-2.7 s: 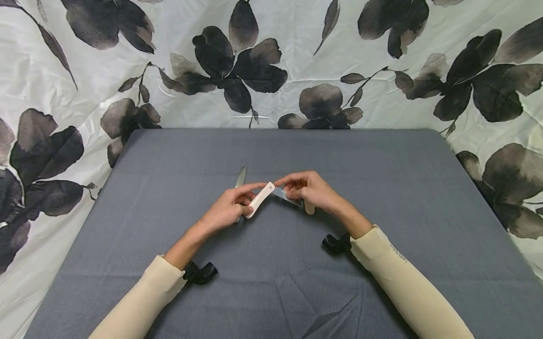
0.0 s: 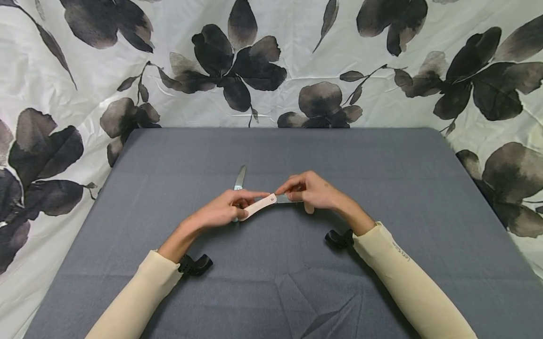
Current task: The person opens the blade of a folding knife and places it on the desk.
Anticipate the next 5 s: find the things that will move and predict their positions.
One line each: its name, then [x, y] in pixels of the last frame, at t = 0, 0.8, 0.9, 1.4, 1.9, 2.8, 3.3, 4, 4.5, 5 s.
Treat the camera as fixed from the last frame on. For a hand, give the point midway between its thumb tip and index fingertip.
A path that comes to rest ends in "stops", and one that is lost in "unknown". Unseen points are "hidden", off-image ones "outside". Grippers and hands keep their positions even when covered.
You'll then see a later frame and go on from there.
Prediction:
pink folding knife: [270, 201] [271, 204] [271, 205] [270, 202] [272, 194] [273, 188] [273, 188] [269, 188] stops
left hand: [264, 207] [264, 208] [264, 209] [265, 207] [270, 203] [276, 201] [275, 205] stops
right hand: [288, 195] [288, 198] [288, 198] [287, 193] [289, 171] [289, 162] [286, 162] [281, 163] stops

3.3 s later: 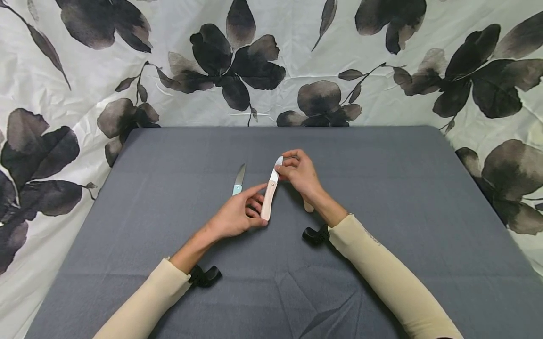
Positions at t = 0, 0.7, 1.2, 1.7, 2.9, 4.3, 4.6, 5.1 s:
left hand: [274, 203] [272, 203] [273, 202] [273, 204] [274, 208] [285, 200] [293, 202] [304, 205]
right hand: [285, 161] [280, 162] [278, 162] [276, 163] [275, 169] [283, 169] [289, 172] [303, 174]

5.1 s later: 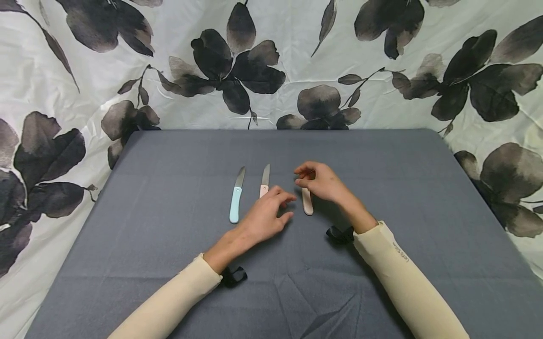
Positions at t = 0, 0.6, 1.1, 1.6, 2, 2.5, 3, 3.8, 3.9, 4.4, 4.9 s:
pink folding knife: [307, 200] [307, 200] [307, 200] [306, 193] [304, 192] [304, 190] [303, 185] [302, 179] [302, 179] [305, 183] [304, 186]
left hand: [301, 208] [305, 206] [311, 205] [315, 204] [313, 202] [313, 198] [312, 193] [309, 185] [309, 183] [309, 187] [307, 190]
right hand: [302, 177] [312, 178] [315, 181] [314, 184] [315, 186] [315, 181] [313, 177] [313, 175] [313, 175] [315, 178] [316, 181]

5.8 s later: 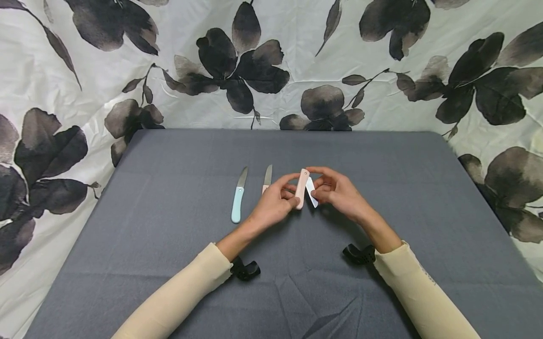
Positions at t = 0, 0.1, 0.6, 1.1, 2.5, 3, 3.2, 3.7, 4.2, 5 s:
pink folding knife: [303, 186] [303, 186] [302, 185] [300, 186] [301, 191] [303, 194] [303, 195] [303, 200] stops
left hand: [307, 187] [307, 187] [307, 187] [303, 189] [302, 197] [302, 201] [303, 202] [300, 205] [300, 208] [297, 209]
right hand: [316, 182] [316, 181] [315, 182] [316, 185] [320, 192] [323, 195] [324, 196] [323, 200] [324, 204] [324, 207]

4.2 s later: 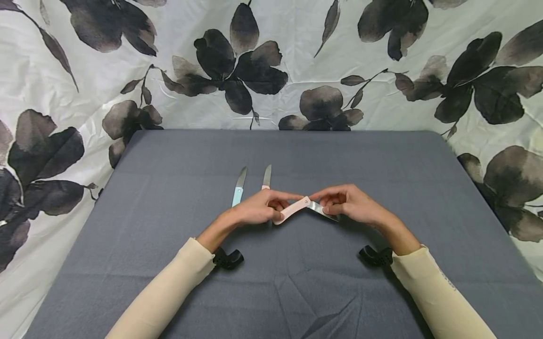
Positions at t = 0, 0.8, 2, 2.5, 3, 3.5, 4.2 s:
pink folding knife: [303, 203] [302, 204] [302, 208] [301, 211] [302, 215] [302, 218] [309, 200]
right hand: [323, 204] [324, 207] [322, 207] [322, 209] [322, 211] [322, 213] [329, 175]

